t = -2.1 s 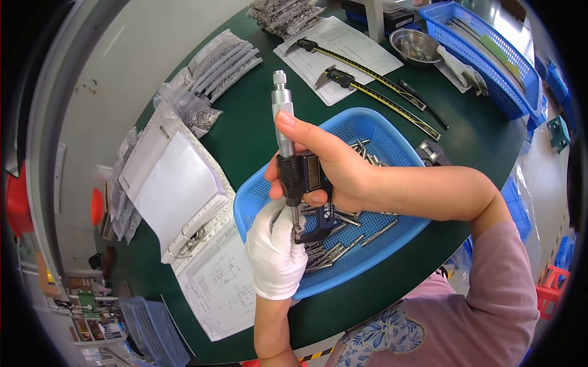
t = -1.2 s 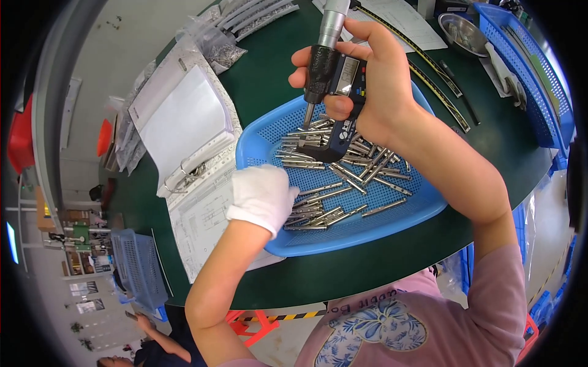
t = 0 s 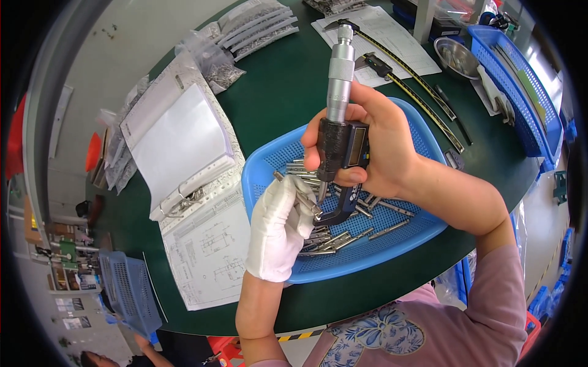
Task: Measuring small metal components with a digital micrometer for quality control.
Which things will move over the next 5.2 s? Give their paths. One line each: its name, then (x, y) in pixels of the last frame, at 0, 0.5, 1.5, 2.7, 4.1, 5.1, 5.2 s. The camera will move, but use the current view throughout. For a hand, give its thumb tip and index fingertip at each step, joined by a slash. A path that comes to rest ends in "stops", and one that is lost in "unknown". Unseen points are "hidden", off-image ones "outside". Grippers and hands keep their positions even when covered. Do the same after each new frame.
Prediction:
digital micrometer: (335, 138) (336, 135) (332, 142) (335, 132) (323, 138) (341, 97) (339, 97)
small steel shaft: (299, 193) (298, 195) (297, 198) (309, 204) (306, 208) hidden hidden
left hand: (281, 178)/(303, 191) (279, 181)/(304, 189) (281, 182)/(305, 183) (313, 195)/(311, 183) (300, 195)/(306, 182) (320, 207)/(312, 205) (306, 186)/(303, 193)
right hand: (351, 76)/(309, 141) (350, 77)/(309, 138) (349, 70)/(300, 149) (351, 71)/(308, 133) (343, 68)/(300, 146) (362, 64)/(329, 88) (362, 61)/(324, 92)

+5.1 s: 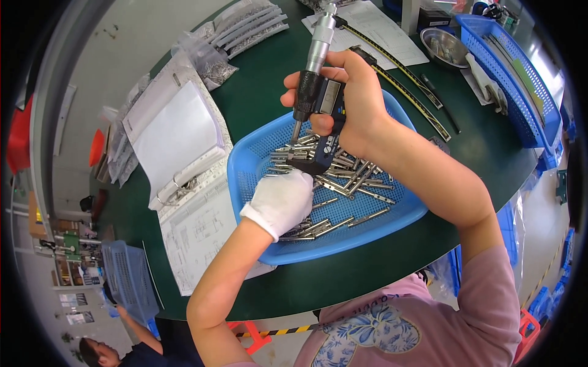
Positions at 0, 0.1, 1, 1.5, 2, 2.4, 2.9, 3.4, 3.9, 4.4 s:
digital micrometer: (311, 88) (308, 88) (302, 122) (298, 124) (295, 127) (292, 130) (300, 116) (300, 117) (297, 123) (298, 127)
small steel shaft: hidden hidden (273, 176) (275, 176) (276, 178) (272, 177) (261, 175) (284, 186) (290, 189) (289, 192)
left hand: (303, 196)/(296, 193) (287, 174)/(285, 181) (255, 162)/(277, 173) (256, 162)/(277, 172) (261, 166)/(279, 173) (262, 171)/(278, 175) (247, 166)/(266, 169) (282, 177)/(284, 163) (283, 187)/(289, 165) (287, 187)/(294, 168)
right hand: (330, 55)/(298, 80) (329, 52)/(294, 84) (321, 63)/(277, 126) (318, 61)/(275, 129) (306, 65)/(273, 134) (305, 66)/(271, 137) (321, 60)/(275, 118) (318, 61)/(276, 119) (316, 58)/(275, 127) (312, 61)/(278, 134)

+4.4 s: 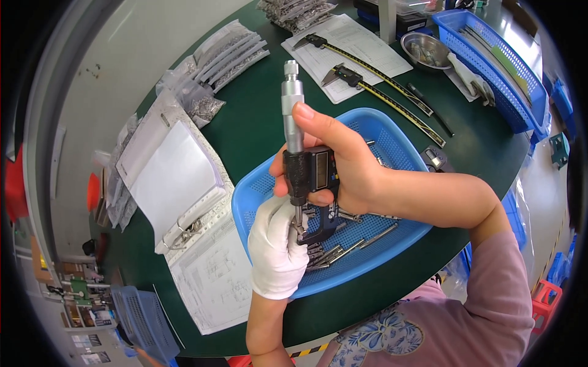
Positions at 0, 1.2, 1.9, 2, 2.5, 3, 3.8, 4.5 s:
digital micrometer: (299, 166) (364, 89) (361, 106) (358, 106) (364, 99) (365, 99) (362, 90) (360, 91)
left hand: (294, 221)/(298, 203) (311, 200)/(303, 197) (358, 202)/(357, 192) (358, 202)/(356, 192) (373, 209)/(376, 206) (372, 212)/(379, 205) (379, 195)/(381, 185) (379, 198)/(379, 188)
right hand: (304, 97)/(279, 174) (357, 62)/(332, 82) (344, 71)/(326, 88) (345, 78)/(327, 89) (351, 82)/(335, 82) (351, 78)/(333, 85) (351, 68)/(330, 78) (349, 71)/(330, 79)

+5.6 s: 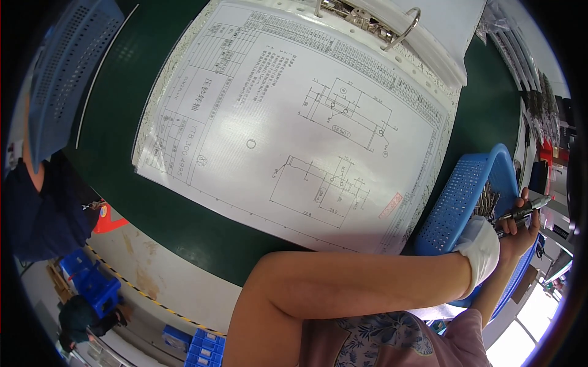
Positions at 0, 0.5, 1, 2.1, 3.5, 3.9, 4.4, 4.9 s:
digital micrometer: (520, 216) (518, 214) (520, 216) (506, 220) (511, 233) (509, 228) (509, 220) (538, 200)
small steel shaft: hidden hidden (505, 180) (508, 198) (508, 200) (506, 207) (508, 197) (509, 187)
left hand: (470, 265)/(473, 254) (465, 271)/(470, 258) (513, 182)/(506, 189) (511, 200)/(511, 195) (515, 202)/(508, 198) (517, 207)/(507, 214) (513, 191)/(501, 204) (517, 170)/(510, 190)
right hand: (533, 210)/(526, 193) (532, 209)/(524, 192) (534, 215)/(525, 194) (501, 226)/(501, 210) (512, 232)/(508, 215) (511, 222)/(509, 209) (528, 225)/(516, 202) (562, 204)/(548, 188)

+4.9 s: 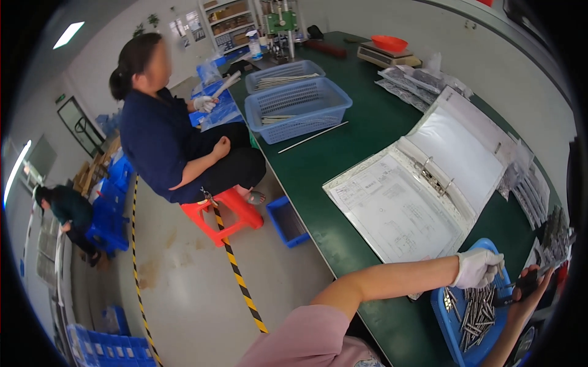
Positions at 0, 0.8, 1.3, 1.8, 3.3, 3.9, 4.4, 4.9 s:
digital micrometer: (527, 283) (519, 295) stops
small steel shaft: (499, 268) (488, 287) (479, 296) (480, 295) (480, 298) (477, 289) (478, 293) (481, 298)
left hand: (504, 256)/(499, 268) (492, 279)/(489, 290) (483, 290)/(481, 295) (485, 287)/(481, 293) (486, 291)/(482, 296) (491, 268)/(489, 279) (489, 270)/(487, 282) (490, 277)/(486, 288)
right hand: (549, 273)/(535, 270) (543, 289)/(518, 284) (541, 288)/(515, 285) (541, 290)/(514, 284) stops

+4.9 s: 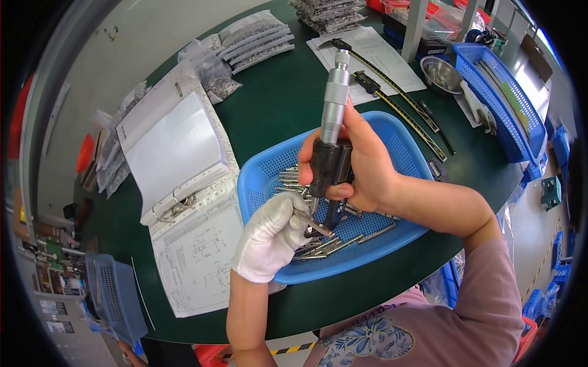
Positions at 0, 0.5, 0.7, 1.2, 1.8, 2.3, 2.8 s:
digital micrometer: (327, 158) (326, 161) (324, 162) (313, 167) (368, 140) (366, 139) (339, 143)
small steel shaft: (309, 220) (314, 226) (313, 227) (306, 232) (327, 196) (327, 195) (324, 203)
left hand: (281, 201)/(298, 206) (287, 204)/(302, 208) (287, 204)/(304, 209) (283, 204)/(301, 209) (314, 182)/(318, 194) (312, 182)/(319, 186) (307, 186)/(319, 190)
right hand: (351, 90)/(306, 159) (349, 96)/(304, 165) (342, 100)/(301, 169) (343, 99)/(298, 169) (355, 102)/(357, 115) (356, 98)/(357, 116) (359, 90)/(321, 135)

